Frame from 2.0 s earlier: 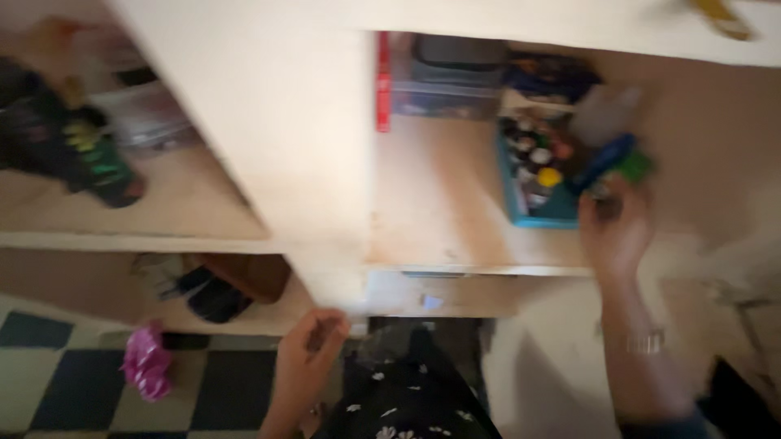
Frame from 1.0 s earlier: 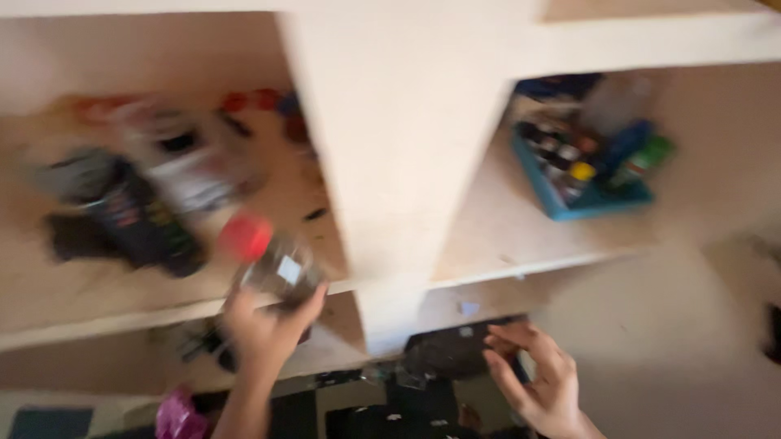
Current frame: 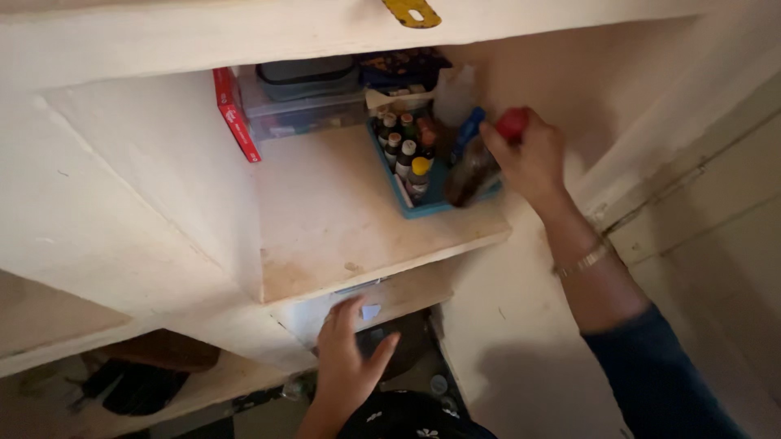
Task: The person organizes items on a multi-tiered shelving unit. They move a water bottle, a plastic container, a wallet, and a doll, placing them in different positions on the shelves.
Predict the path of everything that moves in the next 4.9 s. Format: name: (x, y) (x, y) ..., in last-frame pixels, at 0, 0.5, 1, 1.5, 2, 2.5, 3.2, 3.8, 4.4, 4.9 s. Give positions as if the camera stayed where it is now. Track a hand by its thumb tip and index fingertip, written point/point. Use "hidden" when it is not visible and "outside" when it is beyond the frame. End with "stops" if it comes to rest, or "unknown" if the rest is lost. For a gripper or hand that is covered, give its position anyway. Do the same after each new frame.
clear bottle with red cap: (481, 163) (452, 150) (448, 141) stops
black floral-patterned tumbler: outside outside outside outside outside outside (205, 412) (343, 288) (276, 135) hidden
left hand: (394, 334)/(363, 295) (358, 367)/(334, 341) (374, 373)/(356, 348) (369, 397)/(346, 347) outside outside (235, 429)/(201, 388) (351, 322)/(303, 280) (258, 395)/(230, 383) (237, 401)/(215, 390)
right hand: (484, 129)/(503, 123) (445, 123)/(463, 111) (457, 165)/(474, 149) (273, 358)/(244, 412) outside outside outside/(158, 386) (322, 316)/(360, 267) (255, 126)/(285, 75) (228, 86)/(251, 49)

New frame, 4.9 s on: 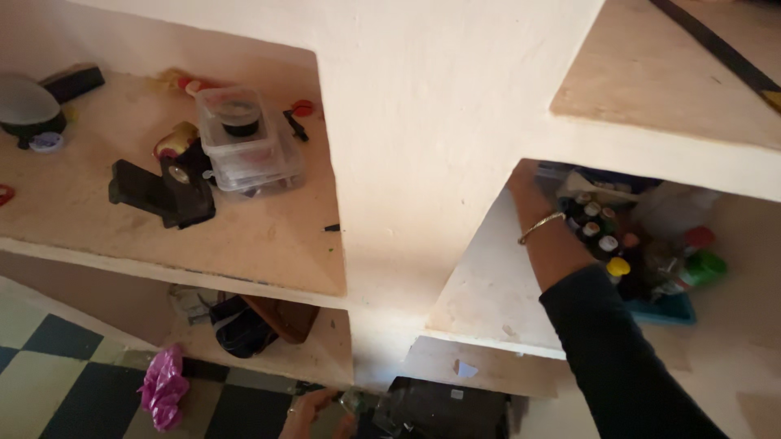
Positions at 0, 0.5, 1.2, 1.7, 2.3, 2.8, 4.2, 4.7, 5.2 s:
small clear open tub: (237, 124) (237, 124) (237, 124) (220, 130) (99, 296) (78, 351) (89, 214) stops
clear lidded box with papers: (256, 162) (256, 162) (256, 162) (256, 162) (256, 162) (233, 144) (258, 296) (258, 277) (255, 277)
left hand: (348, 412)/(330, 388) (361, 421)/(348, 395) (288, 400)/(280, 371) (227, 392)/(224, 379) (82, 320)/(78, 315) (79, 377)/(62, 358) (203, 336)/(226, 316) (224, 323)/(257, 302) (218, 326)/(259, 301)
right hand: (477, 138)/(512, 116) (465, 147)/(487, 133) (257, 277)/(261, 263) (267, 136)/(262, 140) (244, 210)/(239, 205) (252, 171)/(258, 171) (295, 326)/(322, 306) (231, 356)/(250, 328) (229, 352)/(243, 340)

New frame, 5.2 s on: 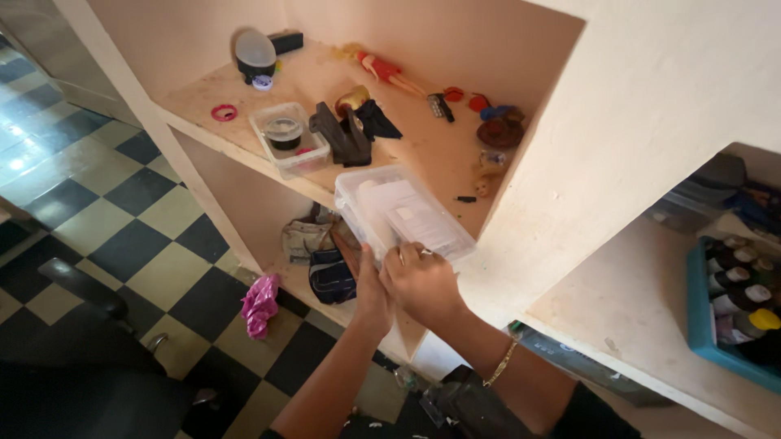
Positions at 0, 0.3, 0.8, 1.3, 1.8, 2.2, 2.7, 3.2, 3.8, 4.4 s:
clear lidded box with papers: (403, 219) (399, 217) (310, 267) (201, 268) (251, 263) (248, 244) (253, 282) (245, 284) (232, 268) (219, 256)
silver foil blister pack: (492, 160) (492, 160) (492, 160) (492, 160) (475, 119) (247, 291) (234, 348) (233, 343) (231, 336) (216, 328)
dark pill strip: (437, 106) (437, 106) (437, 106) (437, 106) (437, 106) (437, 106) (437, 106) (433, 103) (417, 131) (229, 262)
left hand: (365, 248)/(397, 241) (374, 236)/(394, 232) (318, 306)/(309, 284) (248, 297)/(254, 276) (225, 286)/(244, 262) (206, 265)/(231, 253) (210, 304)/(222, 292) (201, 304)/(211, 291) (197, 310)/(207, 282) (184, 303)/(198, 275)
right hand: (385, 263)/(397, 259) (392, 250)/(400, 246) (443, 209)/(447, 194) (428, 152)/(433, 149) (470, 109)/(469, 110) (252, 272)/(256, 268) (286, 214)/(289, 213) (420, 122)/(425, 122) (429, 111)/(434, 107) (250, 263)/(239, 259)

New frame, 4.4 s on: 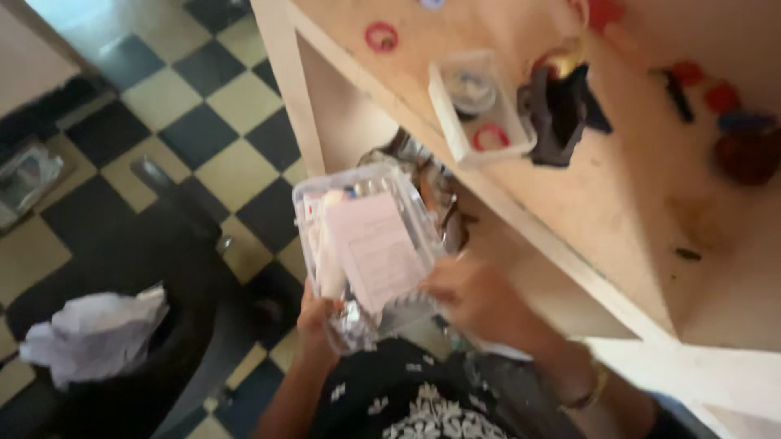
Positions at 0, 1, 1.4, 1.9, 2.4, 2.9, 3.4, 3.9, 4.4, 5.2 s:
clear lidded box with papers: (370, 254) (309, 222) (286, 188) (290, 190) (280, 205) (279, 221) (293, 219) (318, 275) (402, 377) outside
silver foil blister pack: (353, 324) (308, 285) (288, 260) (294, 257) (281, 270) (282, 287) (288, 285) (290, 339) (362, 427) hidden
small round lavender jar: (431, 2) outside (338, 101) (314, 209) (321, 233) (322, 252) (336, 257) (346, 326) outside outside
pink ring: (381, 37) (381, 37) (381, 37) (381, 37) (370, 19) (312, 144) hidden hidden hidden hidden
left hand: (333, 304)/(337, 262) (280, 262)/(271, 224) (259, 241)/(259, 197) (261, 242)/(263, 199) (250, 255)/(255, 209) (251, 271)/(257, 228) (259, 269)/(267, 227) (272, 312)/(294, 272) (348, 383)/(369, 346) outside
right hand: (435, 301)/(422, 292) outside (356, 130)/(344, 94) (333, 212)/(318, 196) (379, 31)/(388, 32) (335, 174)/(336, 166) (504, 100)/(502, 70) (440, 276)/(406, 282) outside/(578, 433) outside

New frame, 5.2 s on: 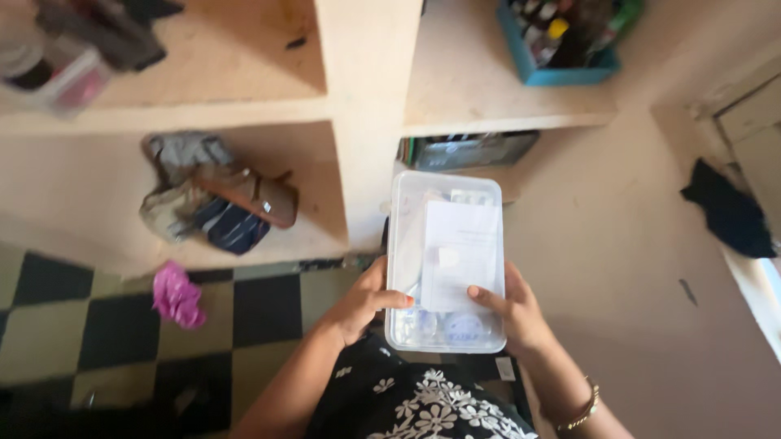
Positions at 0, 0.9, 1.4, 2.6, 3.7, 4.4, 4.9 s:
clear lidded box with papers: (445, 261) (431, 246) (490, 242) (546, 176) (531, 200) (535, 186) (527, 195)
small round lavender jar: (464, 330) (370, 278) (421, 269) hidden hidden hidden (481, 224)
black cloth: (730, 210) (730, 210) (730, 210) (516, 144) (516, 175) (591, 173) (612, 159)
left hand: (408, 297)/(407, 253) (377, 212)/(387, 194) (426, 209)/(420, 197) (479, 157)/(465, 147) (483, 175)/(469, 154) (502, 220)/(504, 182) (478, 193)/(478, 160)
right hand: (468, 288)/(473, 253) (476, 219)/(468, 189) (543, 210)/(533, 191) (488, 197)/(508, 146) (493, 180)/(497, 146) (567, 189)/(565, 168) (629, 158)/(630, 147)

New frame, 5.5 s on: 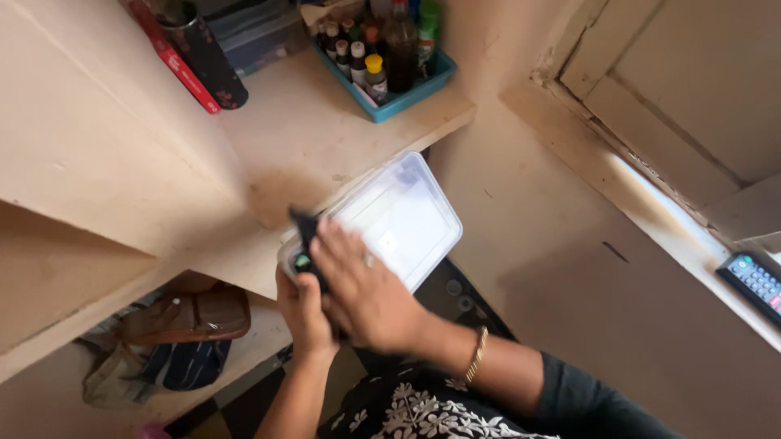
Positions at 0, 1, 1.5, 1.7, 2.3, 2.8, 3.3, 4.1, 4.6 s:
clear lidded box with papers: (381, 234) (375, 236) (321, 162) (322, 130) (302, 85) (298, 60) (310, 83) (310, 83) hidden
small round lavender jar: hidden (365, 306) (360, 190) (359, 158) hidden hidden hidden hidden hidden
black cloth: (312, 250) (483, 261) (402, 212) (431, 220) (463, 229) (465, 238) (452, 243) outside outside
left hand: (304, 281)/(301, 248) (300, 266)/(311, 239) (320, 191)/(316, 197) (351, 176)/(331, 197) (339, 133)/(314, 103) (337, 106)/(311, 76) (397, 277)/(378, 265) outside outside
right hand: (332, 304)/(323, 244) (490, 220)/(484, 215) (385, 185)/(393, 176) (409, 207)/(413, 194) (449, 215)/(446, 206) (462, 231)/(460, 223) (433, 227)/(430, 210) outside/(11, 385) outside

